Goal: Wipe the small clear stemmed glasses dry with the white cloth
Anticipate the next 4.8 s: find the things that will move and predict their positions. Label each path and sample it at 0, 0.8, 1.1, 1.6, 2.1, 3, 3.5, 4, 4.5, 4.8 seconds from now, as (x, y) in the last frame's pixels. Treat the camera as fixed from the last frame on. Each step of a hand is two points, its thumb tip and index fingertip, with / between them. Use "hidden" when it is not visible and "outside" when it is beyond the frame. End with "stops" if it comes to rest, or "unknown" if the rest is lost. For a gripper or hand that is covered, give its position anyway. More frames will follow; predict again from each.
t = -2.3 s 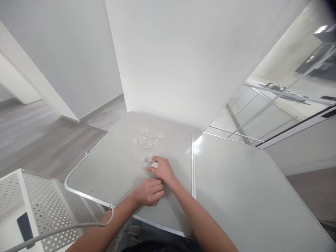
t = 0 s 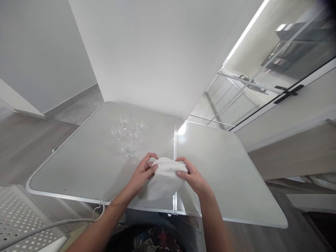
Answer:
white cloth: (165, 178) (172, 162) (168, 162) (190, 176) (217, 169) (181, 157) (183, 154) (184, 154) (187, 155) (187, 155)
small clear stemmed glass: (128, 150) (128, 150) (128, 150) (126, 154) (159, 145) (175, 157) (179, 151) (180, 152) (183, 151) (184, 153)
left hand: (158, 165)/(157, 160) (157, 156)/(161, 155) (157, 162)/(162, 158) (133, 155)/(121, 148) (162, 150)/(156, 139) (174, 155)/(169, 160) (175, 156)/(174, 147) (178, 155)/(175, 150) (181, 156)/(179, 150) (180, 156)/(179, 152)
right hand: (179, 172)/(177, 163) (183, 168)/(186, 158) (185, 169)/(181, 163) (195, 171)/(195, 170) (220, 162)/(220, 162) (182, 160)/(179, 143) (188, 143)/(181, 140) (188, 145)/(182, 143) (191, 144)/(186, 144) (191, 145)/(187, 147)

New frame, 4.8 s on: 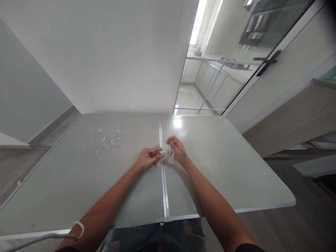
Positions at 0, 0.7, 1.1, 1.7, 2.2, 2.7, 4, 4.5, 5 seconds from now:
white cloth: (169, 153) (167, 151) (171, 152) (169, 152) (170, 153) (167, 148) (163, 142) (160, 148) (166, 147)
left hand: (162, 156)/(164, 151) (161, 155)/(159, 145) (161, 153)/(166, 159) (164, 155)/(161, 146) (161, 152)/(162, 160) (162, 153)/(158, 143) (163, 153)/(164, 157) (165, 156)/(160, 164) (168, 161)/(165, 165)
right hand: (171, 141)/(168, 145) (172, 139)/(169, 131) (174, 140)/(170, 136) (172, 139)/(167, 132) (171, 143)/(165, 142) (170, 139)/(168, 131) (169, 151)/(166, 143) (167, 157)/(164, 151) (172, 150)/(167, 147)

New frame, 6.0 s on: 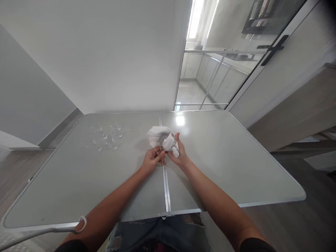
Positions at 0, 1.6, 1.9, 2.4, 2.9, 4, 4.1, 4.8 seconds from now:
white cloth: (164, 139) (158, 163) (159, 147) (157, 158) (157, 155) (158, 158) (156, 152) (156, 158)
small clear stemmed glass: (165, 146) (157, 148) (154, 145) (154, 143) (152, 144) stops
left hand: (166, 152)/(165, 156) (151, 144)/(158, 139) (155, 146)/(153, 137) (148, 141)/(154, 137) (145, 139)/(153, 136) (148, 139)/(155, 137) (150, 140)/(151, 135) (146, 140)/(152, 135)
right hand: (175, 132)/(166, 136) (157, 151)/(155, 152) (154, 150)/(155, 145) (154, 149)/(156, 152) (155, 152)/(156, 152) (156, 150)/(156, 151) (159, 148)/(158, 147) (158, 155)/(156, 152)

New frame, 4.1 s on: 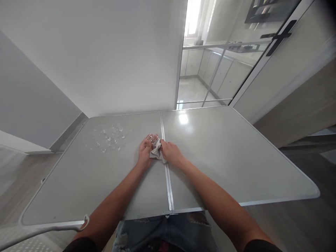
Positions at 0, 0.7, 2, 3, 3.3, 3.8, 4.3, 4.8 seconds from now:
white cloth: (158, 152) (157, 158) (159, 150) (174, 137) (163, 141) (155, 146) (164, 146) (165, 149)
small clear stemmed glass: (153, 142) (152, 143) (149, 141) (147, 144) (148, 144) (142, 143) stops
left hand: (150, 140)/(152, 135) (146, 140)/(152, 135) (141, 136)/(150, 136) (155, 144)/(148, 139) (157, 144)/(151, 143) (151, 141)/(145, 143) (156, 144)/(149, 142) (154, 141)/(147, 141)
right hand: (160, 148)/(159, 147) (159, 155)/(157, 152) (160, 152)/(159, 148) (171, 137)/(173, 132) (165, 140)/(162, 138) (159, 154)/(152, 152) (165, 137)/(163, 140) (167, 143)/(165, 145)

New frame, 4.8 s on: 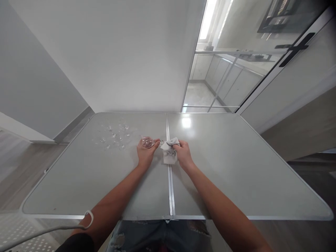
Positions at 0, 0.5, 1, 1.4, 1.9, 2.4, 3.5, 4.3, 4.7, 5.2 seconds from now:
white cloth: (170, 151) (176, 159) (186, 152) (198, 147) (197, 146) (175, 151) (171, 145) (169, 152) stops
small clear stemmed glass: (150, 143) (158, 143) (183, 131) (198, 131) stops
small clear stemmed glass: (121, 140) (121, 140) (121, 140) (121, 140) (121, 140) (151, 138) (163, 146) (165, 152) stops
left hand: (159, 142)/(153, 141) (165, 148)/(161, 145) (159, 145)/(156, 140) (126, 137)/(123, 133) (128, 139)/(112, 136) (153, 138)/(150, 131) (164, 151)/(160, 140) (165, 156)/(165, 151) (169, 157)/(168, 152) (168, 158)/(167, 152)
right hand: (172, 145)/(171, 147) (169, 147)/(165, 146) (181, 139)/(180, 141) (196, 135)/(197, 136) (195, 135)/(196, 134) (175, 144)/(178, 141) (170, 141)/(172, 136) (172, 144)/(166, 139) (174, 139)/(170, 134) (173, 141)/(168, 138)

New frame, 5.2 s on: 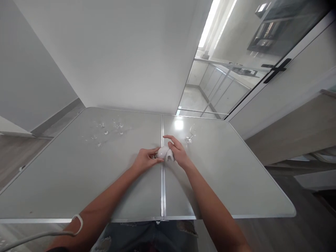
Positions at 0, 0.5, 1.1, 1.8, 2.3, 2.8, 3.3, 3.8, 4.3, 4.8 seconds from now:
white cloth: (166, 154) (167, 154) (169, 152) (171, 140) (164, 144) (167, 143) (163, 145) (171, 147) (159, 151) (157, 154)
small clear stemmed glass: (161, 153) (160, 157) (164, 150) (166, 146) (165, 146) (162, 145) (164, 148) (171, 150) (157, 144) (153, 144)
left hand: (163, 159)/(162, 152) (160, 151)/(160, 161) (163, 157)/(162, 148) (163, 152)/(165, 151) (163, 154)/(164, 160) (162, 149)/(160, 159) (159, 154)/(158, 157) (165, 158)/(163, 157) (158, 148)/(150, 138) (153, 146)/(153, 137)
right hand: (169, 142)/(164, 138) (172, 143)/(165, 140) (171, 139)/(167, 138) (181, 136)/(176, 135) (175, 141)/(165, 134) (173, 142)/(169, 131) (164, 153)/(157, 147) (175, 140)/(165, 141) (162, 144)/(156, 146) (153, 152)/(152, 151)

